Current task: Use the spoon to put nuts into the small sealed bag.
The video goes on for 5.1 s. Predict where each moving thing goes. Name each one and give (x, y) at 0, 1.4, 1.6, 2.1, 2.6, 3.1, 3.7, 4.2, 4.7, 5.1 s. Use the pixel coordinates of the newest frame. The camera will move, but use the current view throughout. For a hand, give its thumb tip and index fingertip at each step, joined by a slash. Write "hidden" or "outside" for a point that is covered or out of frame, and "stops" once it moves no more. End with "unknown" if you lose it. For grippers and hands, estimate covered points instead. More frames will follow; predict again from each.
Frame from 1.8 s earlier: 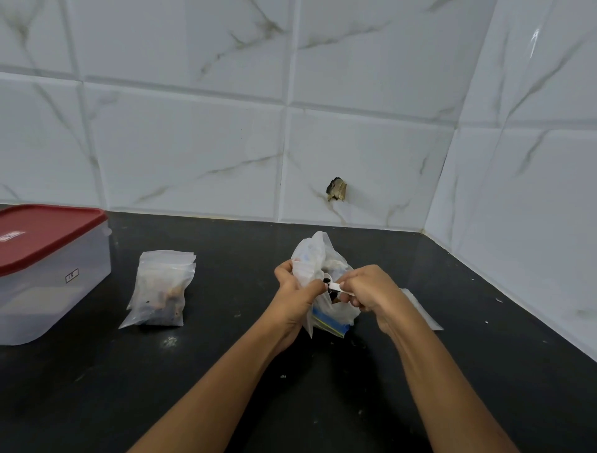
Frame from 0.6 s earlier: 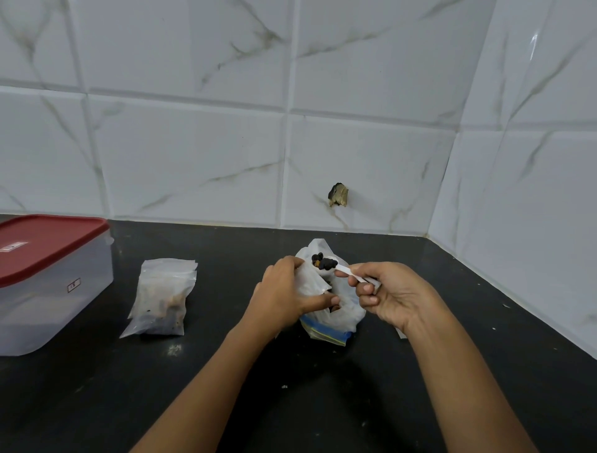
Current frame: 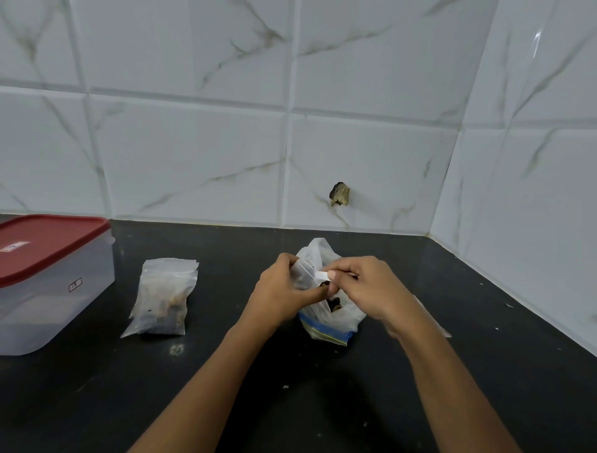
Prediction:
white plastic spoon: (322, 276) (334, 272) (335, 275) (334, 282) (335, 264) (330, 282) (326, 286) (326, 283) (335, 286) (350, 286)
small clear zip bag: (305, 276) (289, 292) (289, 294) (295, 297) (296, 298) (294, 295) stops
left hand: (335, 286)/(306, 264) (303, 286)/(281, 265) (303, 289)/(285, 267) (308, 295)/(295, 265) (311, 293)/(295, 262) (308, 294)/(296, 261) (313, 284)/(289, 265) (309, 279)/(288, 259) (311, 281)/(293, 259) (316, 277)/(291, 262)
right hand: (333, 270)/(315, 268) (345, 287)/(344, 277) (346, 285)/(340, 281) (349, 280)/(334, 278) (352, 264)/(343, 255) (341, 283)/(329, 282) (336, 283)/(323, 279) (339, 277)/(323, 274) (346, 291)/(330, 291) (357, 289)/(347, 293)

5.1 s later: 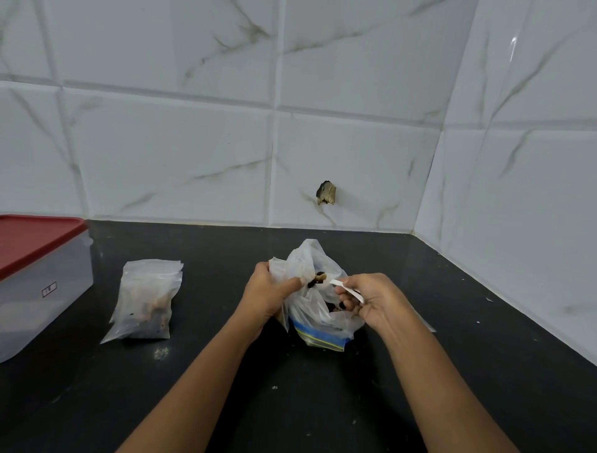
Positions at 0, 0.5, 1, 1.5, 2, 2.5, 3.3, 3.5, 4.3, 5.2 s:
white plastic spoon: (338, 284) (334, 285) (339, 277) (341, 261) (306, 266) (290, 255) (330, 250) (336, 289) (322, 288) (333, 291)
small clear zip bag: (282, 291) (278, 289) (285, 269) (293, 275) (291, 277) (283, 272) (280, 272) (277, 284) (283, 292) (286, 293)
left hand: (304, 276)/(279, 261) (292, 279)/(275, 262) (322, 276)/(287, 244) (329, 293)/(295, 254) (320, 285)/(297, 258) (311, 275)/(286, 244) (308, 270)/(276, 246) (296, 287)/(269, 259) (298, 296)/(280, 263) (306, 292)/(285, 261)
right hand: (344, 287)/(336, 291) (339, 288)/(330, 290) (348, 281)/(334, 277) (350, 265)/(339, 264) (319, 264)/(301, 264) (316, 287)/(297, 264) (348, 253)/(333, 246) (348, 281)/(336, 284) (337, 291)/(318, 282) (348, 293)/(326, 290)

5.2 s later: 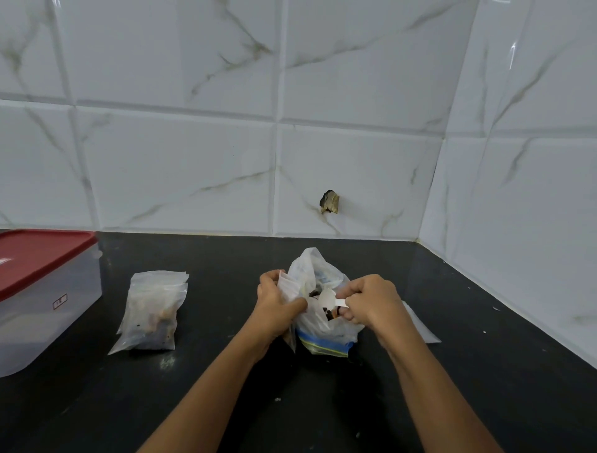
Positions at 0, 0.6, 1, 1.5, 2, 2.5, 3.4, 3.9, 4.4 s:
white plastic spoon: (336, 302) (338, 303) (347, 297) (316, 265) (289, 267) (336, 269) (337, 298) stops
small clear zip bag: (289, 304) (291, 299) (282, 290) (293, 286) (284, 285) (278, 282) (225, 302) (221, 307) (222, 309)
left hand: (309, 302)/(288, 272) (308, 302)/(289, 269) (312, 290)/(280, 260) (318, 292)/(292, 262) (309, 286)/(288, 259) (305, 286)/(275, 252) (236, 287)/(218, 261) (206, 270)/(212, 279) (213, 277)/(211, 286)
right hand: (350, 304)/(328, 300) (348, 303)/(337, 306) (358, 300)/(341, 297) (333, 269)/(316, 262) (318, 300)/(295, 282) (353, 272)/(335, 252) (242, 271)/(236, 274) (231, 280)/(233, 269) (241, 283)/(240, 286)

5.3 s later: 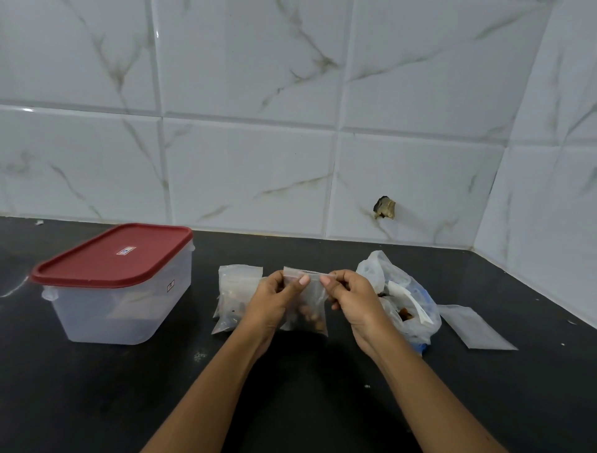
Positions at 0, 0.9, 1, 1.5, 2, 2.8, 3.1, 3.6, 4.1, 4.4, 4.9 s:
small clear zip bag: (305, 302) (305, 301) (304, 301) (305, 304) (306, 303) (307, 302) (304, 302) (300, 302) (240, 316) stops
left hand: (308, 275)/(308, 278) (301, 277)/(304, 276) (300, 276)/(303, 275) (305, 277)/(308, 277) (298, 274)/(306, 276) (291, 270)/(296, 281) (287, 267)/(292, 279) (280, 265)/(282, 270) (213, 286)/(217, 289) (213, 293)/(210, 292) (207, 287)/(204, 280)
right hand: (321, 274)/(319, 277) (312, 275)/(315, 276) (311, 276)/(315, 275) (312, 277)/(316, 281) (309, 275)/(312, 277) (316, 278)/(317, 281) (317, 277)/(317, 282) (313, 274)/(312, 282) (257, 288)/(253, 289) (255, 289)/(258, 285) (266, 284)/(263, 285)

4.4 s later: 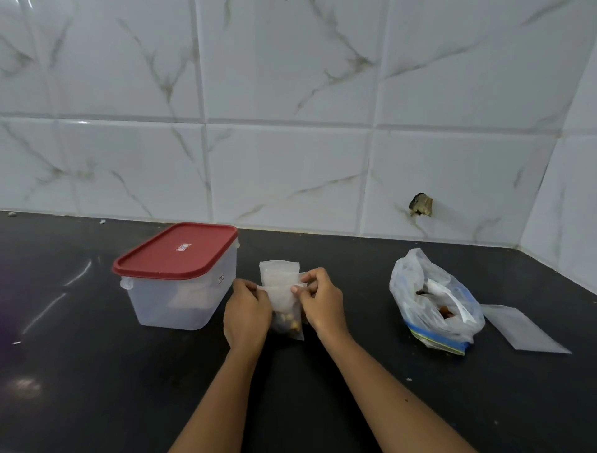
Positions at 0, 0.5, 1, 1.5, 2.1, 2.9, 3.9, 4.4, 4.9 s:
small clear zip bag: (521, 330) (521, 330) (521, 330) (521, 330) (542, 317) (515, 269) (443, 282) stops
left hand: (258, 287)/(255, 286) (253, 281)/(250, 275) (385, 270)/(383, 250) (473, 289)/(466, 273) (523, 294)/(484, 288) (485, 242)/(487, 241) (448, 305)/(419, 252) (441, 291)/(422, 252) (455, 299)/(424, 263)
right hand: (296, 284)/(299, 281) (306, 280)/(303, 280) (422, 267)/(410, 261) (503, 283)/(486, 281) (519, 310)/(523, 299) (510, 257)/(510, 255) (444, 268)/(428, 267) (444, 257)/(430, 256) (446, 276)/(431, 280)

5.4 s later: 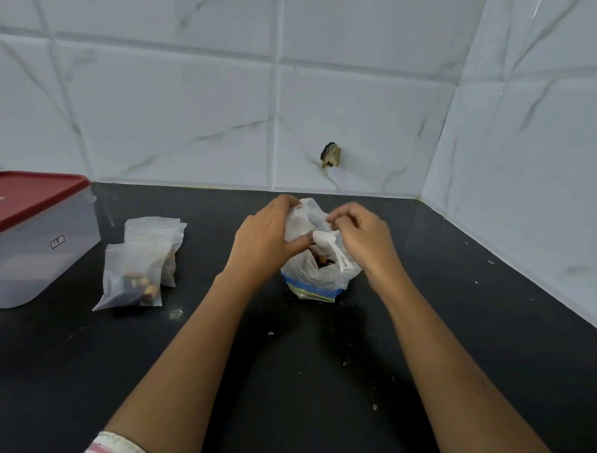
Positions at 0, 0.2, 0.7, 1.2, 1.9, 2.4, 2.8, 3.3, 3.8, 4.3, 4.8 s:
white plastic spoon: (334, 247) (334, 245) (336, 246) (329, 258) (327, 260) (336, 259) (340, 261) (337, 253) (343, 224) (314, 235) (313, 226)
small clear zip bag: (301, 224) (297, 223) (282, 239) (282, 250) (279, 248) (287, 248) (278, 248) (282, 244) (302, 241) stops
left hand: (314, 230)/(298, 200) (312, 224)/(281, 207) (305, 243)/(267, 229) (295, 253)/(271, 247) (293, 252)/(272, 241) (307, 245)/(287, 227) (292, 244)/(267, 230) (300, 241)/(272, 223) (329, 258)/(292, 217) (325, 254)/(294, 216) (331, 248)/(298, 213)
right hand: (337, 218)/(322, 219) (332, 246)/(346, 241) (346, 241)/(337, 233) (340, 254)/(329, 252) (338, 258)/(327, 256) (343, 255)/(334, 254) (348, 257)/(337, 258) (348, 250)/(336, 254) (354, 226)/(342, 225) (325, 238)/(312, 227) (325, 229)/(331, 226)

